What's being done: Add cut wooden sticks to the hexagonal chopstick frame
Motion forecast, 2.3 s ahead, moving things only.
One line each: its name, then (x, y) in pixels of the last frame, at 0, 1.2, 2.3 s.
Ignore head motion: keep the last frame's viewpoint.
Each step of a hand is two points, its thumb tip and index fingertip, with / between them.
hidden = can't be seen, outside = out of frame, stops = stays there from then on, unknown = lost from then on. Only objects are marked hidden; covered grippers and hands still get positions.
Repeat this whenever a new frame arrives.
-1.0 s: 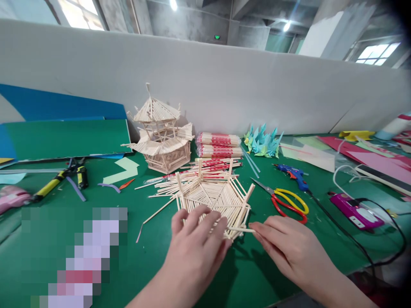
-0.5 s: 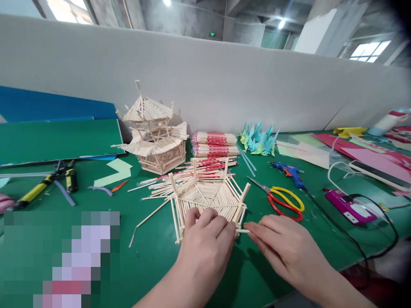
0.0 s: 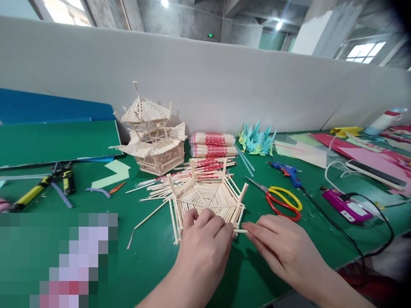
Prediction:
red and yellow scissors: (277, 198) (272, 196) (271, 237)
wooden stick: (241, 231) (266, 233) (244, 179)
left hand: (229, 231)/(234, 237) (233, 234)/(246, 234) (225, 194)/(231, 196)
right hand: (252, 235)/(243, 233) (281, 197)/(281, 194) (269, 269)/(262, 224)

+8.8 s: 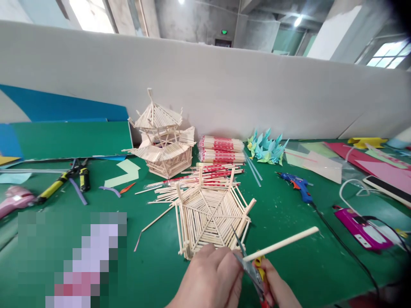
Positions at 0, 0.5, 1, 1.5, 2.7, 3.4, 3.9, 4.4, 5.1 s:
red and yellow scissors: (258, 275) (257, 281) (259, 281) (261, 276) (264, 286) (284, 227) (288, 232) stops
wooden stick: (262, 253) (264, 267) (272, 276) (271, 265) (272, 267) (225, 235) (237, 281) (236, 288) (234, 299)
left hand: (240, 267)/(244, 280) (244, 279)/(248, 303) (253, 289)/outside (246, 282)/(247, 297) (265, 286)/outside (208, 261)/(215, 265) (223, 293)/outside outside (224, 263)/(231, 270)
right hand: (247, 255)/(254, 282) (249, 263)/(264, 298) (250, 266)/(260, 290) (250, 253)/(253, 283) (255, 288)/(250, 287) (283, 230)/(290, 219) (248, 294)/(236, 277) outside (237, 273)/(227, 279)

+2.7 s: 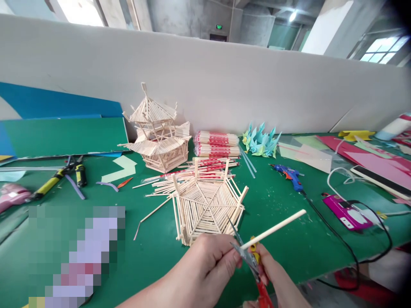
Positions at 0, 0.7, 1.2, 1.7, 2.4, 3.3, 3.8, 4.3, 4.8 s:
red and yellow scissors: (254, 264) (275, 214) (279, 216) stops
wooden stick: (257, 239) (217, 217) (228, 256) (227, 261) (224, 270) (211, 274) (210, 275) (210, 279) (195, 287)
wooden stick: hidden hidden hidden hidden (200, 281) (206, 272) (206, 275) (206, 279) (192, 286)
left hand: (250, 254)/(253, 282) (201, 239)/(207, 242) (216, 266)/(220, 281) outside (216, 240)/(222, 247) (213, 240)/(218, 234) (213, 244)/(219, 233) (216, 244)/(222, 231) (203, 267)/(209, 282)
right hand: (246, 265)/(242, 265) (274, 215)/(281, 207) (237, 265)/(227, 252) (233, 301)/outside (228, 249)/(219, 255) (213, 244)/(212, 262) (213, 247)/(216, 268) (211, 245)/(211, 259) (201, 247)/(197, 260)

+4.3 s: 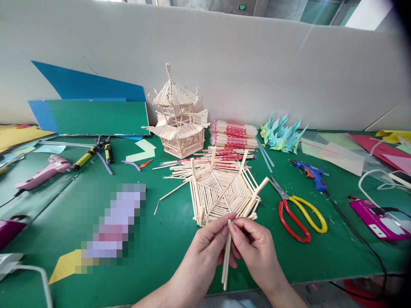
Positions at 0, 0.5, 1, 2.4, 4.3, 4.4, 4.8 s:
wooden stick: (227, 256) (213, 260) (213, 256) (244, 242) (216, 242) (226, 243) (226, 229)
wooden stick: (225, 255) (210, 259) (211, 253) (242, 240) (219, 241) (227, 242) (224, 229)
left hand: (236, 225)/(239, 215) (222, 244)/(226, 258) (221, 240)/(225, 251) (246, 252)/(249, 233) (208, 237)/(215, 236) unknown
right hand: (229, 226)/(227, 239) (219, 227)/(214, 237) (221, 225)/(211, 224) (271, 223)/(262, 225) (256, 221)/(251, 213) (244, 235)/(237, 231) (233, 233)/(227, 233)

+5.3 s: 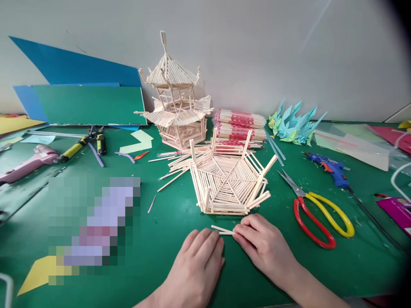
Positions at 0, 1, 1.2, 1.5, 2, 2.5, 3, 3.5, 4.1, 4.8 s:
wooden stick: (230, 232) (258, 217) (254, 171) (230, 175) (230, 186) (228, 190) (227, 189) (227, 189) (227, 191) (235, 191)
left hand: (221, 255)/(227, 243) (203, 233)/(207, 230) (208, 205)/(206, 195) (219, 196)/(218, 197) (215, 196)/(216, 197) (215, 197)/(216, 199) (213, 195)/(217, 188) (214, 195)/(217, 190) (216, 195)/(218, 195) (222, 196)/(224, 184)
right hand: (238, 233)/(234, 236) (270, 223)/(263, 220) (256, 176)/(254, 184) (237, 181)/(239, 186) (238, 191)/(245, 197) (237, 193)/(242, 198) (238, 193)/(243, 199) (238, 193)/(242, 198) (240, 195)/(243, 200) (271, 207)/(261, 187)

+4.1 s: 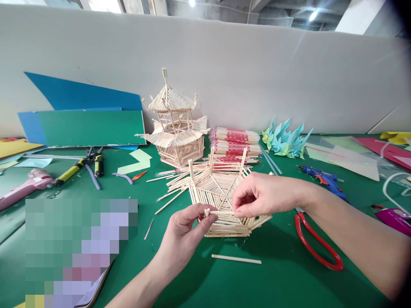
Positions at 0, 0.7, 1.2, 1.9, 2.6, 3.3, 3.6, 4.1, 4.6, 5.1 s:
wooden stick: (228, 213) (236, 212) stops
left hand: (217, 217)/(219, 217) (223, 218)/(225, 205) (228, 213)/(232, 217) (228, 213)/(229, 219) (229, 214)/(229, 218) (221, 214)/(219, 219) (221, 215)/(220, 218) (223, 215)/(222, 218) (221, 212)/(221, 215) (220, 212)/(218, 218)
right hand: (241, 217)/(244, 222) (272, 228)/(261, 207) (263, 221)/(257, 217) (263, 221)/(256, 215) (264, 219)/(258, 218) (261, 220)/(258, 220) (261, 221)/(257, 220) (261, 221)/(257, 221) (259, 219)/(255, 218) (259, 218)/(256, 218)

